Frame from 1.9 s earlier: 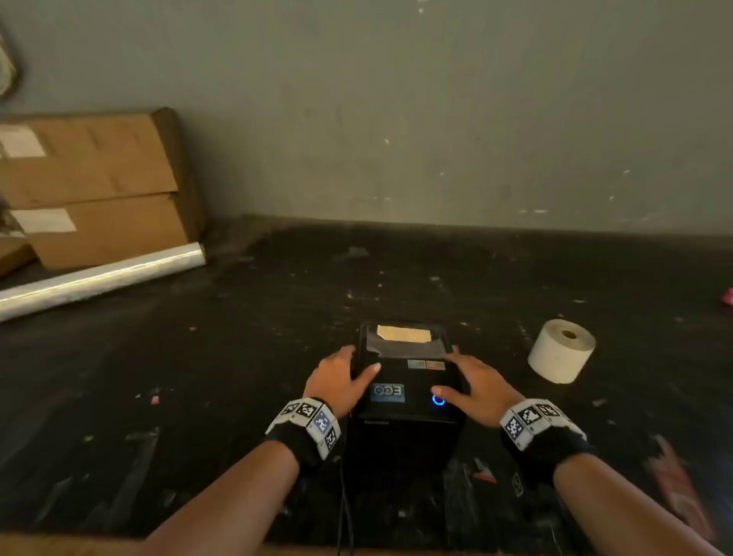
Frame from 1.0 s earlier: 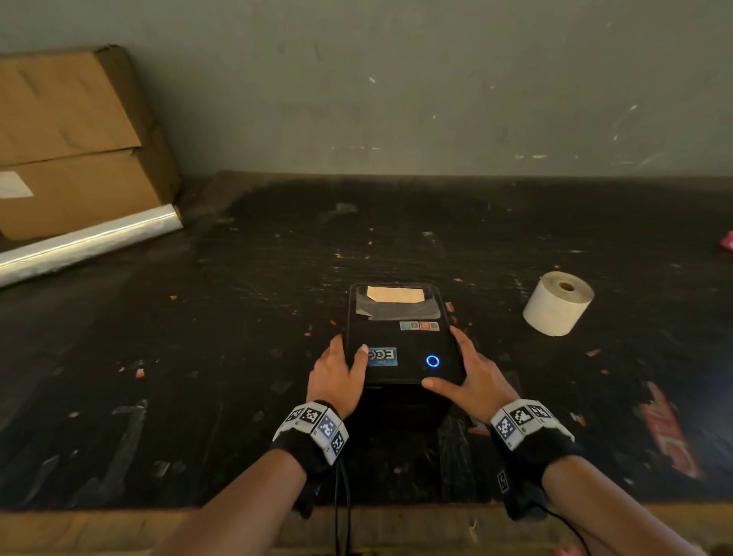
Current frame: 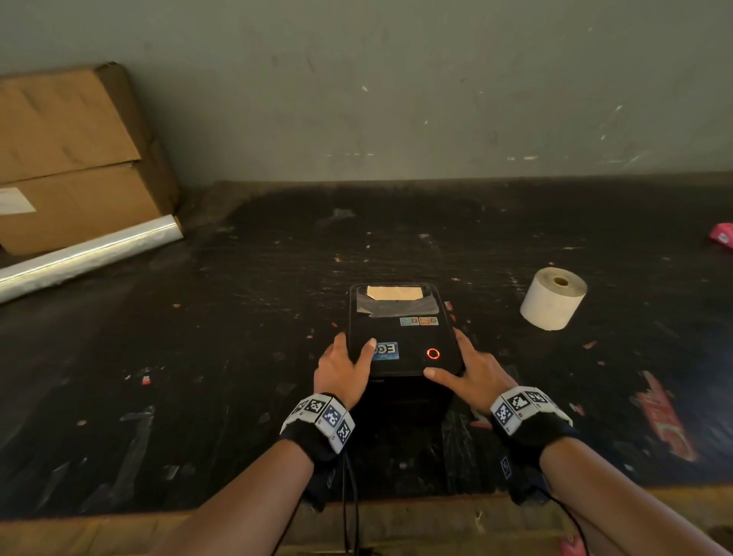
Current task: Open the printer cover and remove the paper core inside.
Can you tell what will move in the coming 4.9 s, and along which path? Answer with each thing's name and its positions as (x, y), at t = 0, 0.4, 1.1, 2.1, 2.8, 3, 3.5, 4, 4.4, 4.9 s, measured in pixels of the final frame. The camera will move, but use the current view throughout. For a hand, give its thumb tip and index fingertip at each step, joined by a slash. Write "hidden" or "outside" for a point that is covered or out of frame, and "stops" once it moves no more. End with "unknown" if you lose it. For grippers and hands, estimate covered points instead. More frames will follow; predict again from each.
black label printer with hinged cover: (402, 338) (398, 323) (394, 287) (392, 295) stops
brown cardboard core: hidden hidden (395, 324) (395, 324) (396, 318) (396, 305) (440, 289) (547, 328) (573, 326) (578, 330)
black roll spindle with end plate: hidden hidden hidden hidden (426, 312) (427, 299) (474, 291) (590, 334) (617, 326) (618, 326)
black spindle end disc: hidden hidden hidden hidden (366, 319) (366, 304) (406, 280) (507, 319) (524, 327) (485, 333)
left hand: (374, 336)/(351, 335) (377, 304)/(353, 284) (363, 239)/(345, 221) (358, 283)/(333, 267) (365, 317)/(366, 300) (367, 298)/(368, 283) (409, 263)/(412, 255) (517, 297)/(513, 298) (529, 307)/(524, 314) (494, 335)/(478, 333)
right hand: (424, 369)/(445, 323) (426, 285)/(442, 301) (434, 254)/(428, 232) (439, 289)/(442, 277) (423, 319)/(420, 297) (429, 306)/(425, 283) (480, 293)/(474, 290) (583, 338)/(578, 331) (601, 324)/(596, 319) (600, 330)/(595, 325)

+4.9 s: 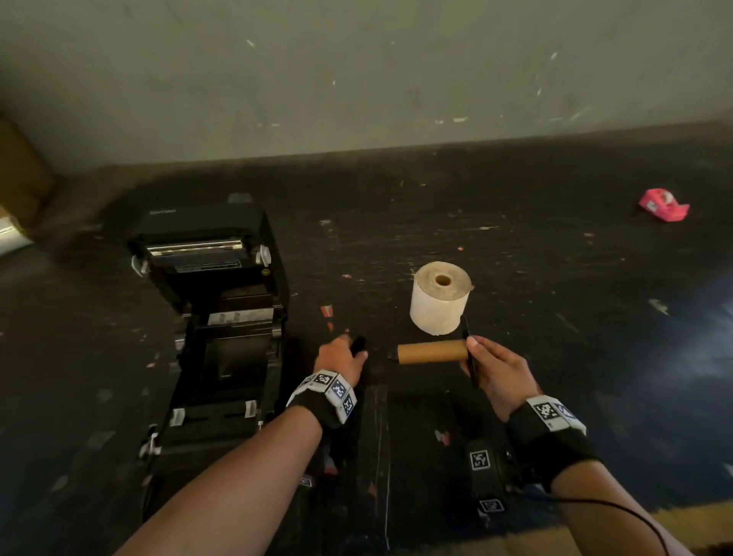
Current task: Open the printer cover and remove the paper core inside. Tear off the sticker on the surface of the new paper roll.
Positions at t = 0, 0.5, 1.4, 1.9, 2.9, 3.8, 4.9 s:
brown cardboard core: (432, 352) (436, 338) (388, 339) (408, 363) stops
white paper roll: (440, 298) (440, 298) (440, 298) (440, 298) (438, 300) (455, 267) (441, 279)
black roll spindle with end plate: (467, 351) (471, 334) (505, 343) (471, 372) (461, 372) stops
black spindle end disc: (356, 346) (363, 330) hidden hidden hidden hidden hidden
left hand: (364, 350)/(351, 346) (372, 329)/(365, 321) (371, 343)/(366, 337) (393, 376)/(387, 360) (404, 304)/(397, 281) (448, 251)/(422, 227) (430, 255)/(420, 244)
right hand: (468, 345)/(464, 338) (471, 328)/(465, 323) (520, 332)/(514, 327) (488, 353)/(484, 353) (425, 302)/(431, 265) (480, 237)/(476, 241) (458, 252)/(457, 248)

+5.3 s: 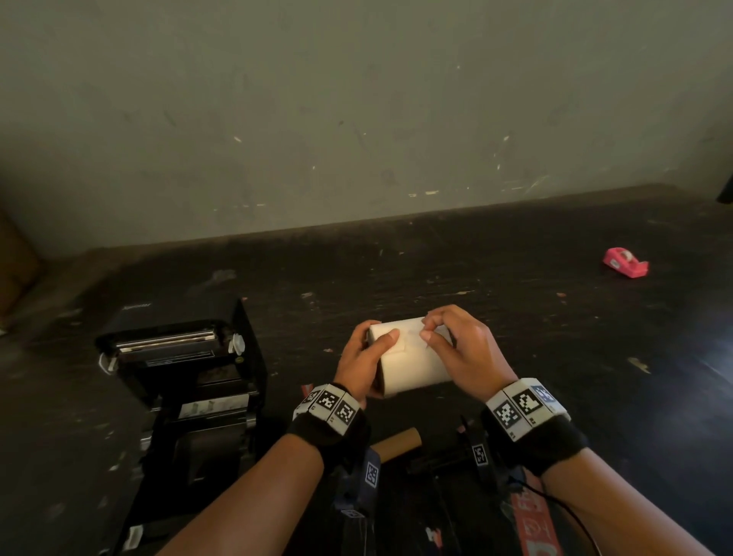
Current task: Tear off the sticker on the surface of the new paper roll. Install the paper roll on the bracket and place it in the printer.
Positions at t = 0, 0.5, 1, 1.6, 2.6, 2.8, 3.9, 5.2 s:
white paper roll: (411, 355) (400, 362) (410, 376) (414, 391) (387, 374) (382, 373) (385, 386) (366, 370)
black roll spindle with end plate: (444, 460) (444, 460) (444, 460) (444, 460) (444, 460) (444, 460) (453, 455) (472, 358)
small white sticker: (415, 342) (411, 352) (416, 355) (407, 370) (463, 372) (469, 391) (469, 405) (469, 405)
left hand: (395, 332)/(388, 326) (385, 342)/(379, 337) (396, 355)/(392, 349) (398, 364)/(396, 363) (370, 353)/(367, 349) (367, 352)/(363, 348) (372, 363)/(367, 358) (343, 351)/(348, 343)
right hand: (423, 334)/(421, 331) (421, 352)/(419, 349) (423, 345)/(423, 340) (415, 377)/(406, 373) (465, 370)/(464, 368) (469, 390)/(471, 391) (467, 430)/(471, 431) (490, 343)/(486, 335)

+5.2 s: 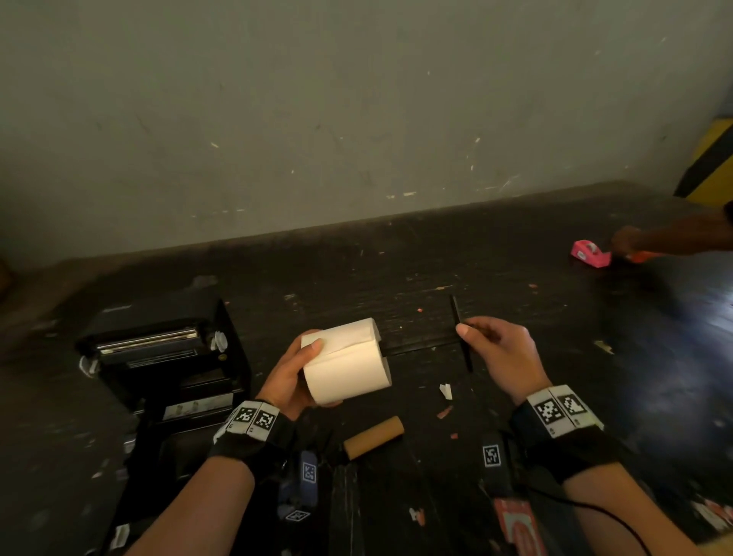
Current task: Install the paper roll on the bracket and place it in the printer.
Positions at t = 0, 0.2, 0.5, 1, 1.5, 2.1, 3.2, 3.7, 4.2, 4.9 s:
white paper roll: (346, 361) (348, 361) (348, 363) (365, 367) (366, 364) (370, 370) (380, 371) (394, 367) (391, 372) (387, 369)
black roll spindle with end plate: (441, 339) (443, 340) (444, 346) (405, 361) (406, 357) (411, 360) (418, 361) (430, 358) (428, 362) hidden
black spindle end disc: hidden hidden hidden hidden hidden hidden hidden hidden (315, 430) (334, 379)
left hand: (322, 344)/(328, 336) (326, 343)/(330, 334) (327, 345)/(332, 334) (343, 347)/(348, 335) (343, 344)/(349, 331) (352, 359)/(349, 336) (318, 429)/(308, 404) (313, 444)/(308, 428) (324, 447)/(315, 441) (329, 380)/(338, 350)
right hand: (460, 327)/(457, 321) (462, 329)/(459, 321) (465, 339)/(460, 330) (405, 358)/(400, 347) (403, 347)/(402, 334) (385, 359)/(399, 334) (394, 358)/(409, 337) (406, 356)/(421, 335) (403, 359)/(418, 337) (402, 356)/(412, 333)

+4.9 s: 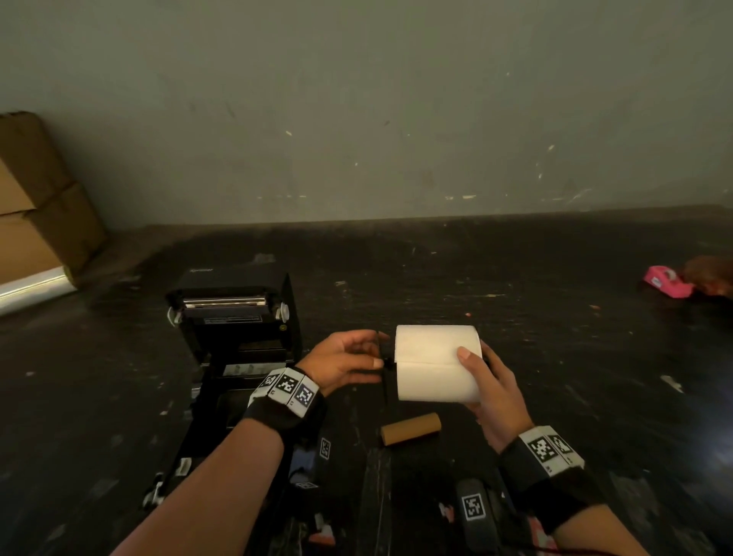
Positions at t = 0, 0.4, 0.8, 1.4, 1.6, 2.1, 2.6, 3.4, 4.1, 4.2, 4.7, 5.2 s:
white paper roll: (438, 363) (431, 368) (411, 368) (300, 392) (246, 403) (212, 401) (217, 391) (237, 395) (238, 406) (237, 407) (231, 407) (226, 406)
black roll spindle with end plate: hidden hidden hidden hidden (288, 392) (249, 392) (253, 381) (272, 392) hidden hidden hidden hidden
black spindle end disc: (384, 365) (380, 369) (360, 367) (253, 389) (203, 400) (161, 406) (166, 395) (193, 393) (199, 401) (197, 401) (194, 404) hidden
left hand: (379, 365)/(391, 337) (375, 368)/(386, 339) (356, 368)/(367, 339) (263, 384)/(269, 363) (213, 401)/(221, 372) (176, 401)/(184, 374) (180, 390)/(188, 367) (202, 395)/(199, 356) (209, 407)/(208, 367) (209, 407)/(209, 370) (207, 412)/(208, 375) (196, 409)/(189, 398)
right hand: (456, 353)/(466, 333) (449, 357)/(460, 338) (429, 357)/(437, 336) (308, 386)/(347, 352) (244, 395)/(289, 364) (259, 377)/(249, 380) (260, 368)/(259, 369) (277, 396)/(276, 382) (279, 399)/(277, 397) (278, 399)/(275, 396) (251, 411)/(266, 409) (254, 411)/(258, 415)

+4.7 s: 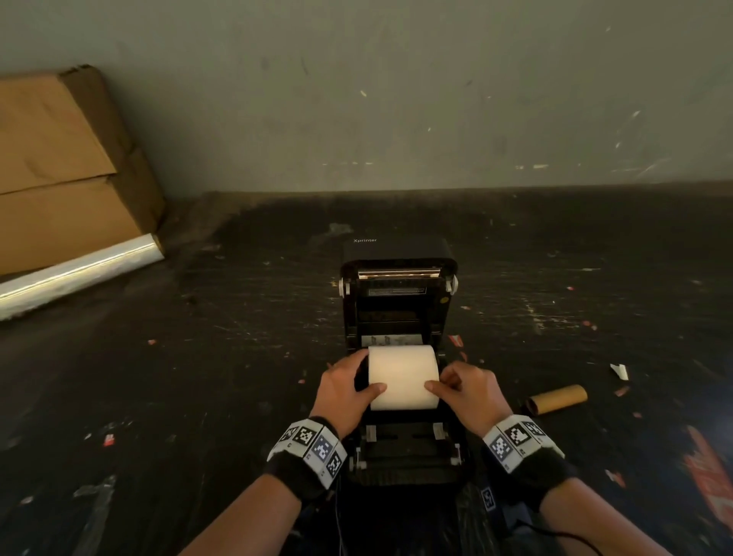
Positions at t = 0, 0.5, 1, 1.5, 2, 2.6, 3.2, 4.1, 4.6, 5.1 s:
left hand: (384, 382)/(370, 346) (378, 380)/(364, 368) (376, 401)/(369, 391) (378, 404)/(370, 395) (376, 408)/(368, 395) (376, 420)/(369, 398) (376, 420)/(367, 395) (375, 418)/(366, 390) stops
right hand: (427, 381)/(437, 380) (435, 381)/(437, 385) (430, 403)/(435, 412) (430, 410)/(437, 418) (432, 408)/(433, 413) (432, 409)/(434, 416) (431, 413)/(438, 426) (431, 411)/(434, 417) (426, 411)/(428, 411) (413, 429)/(418, 431)

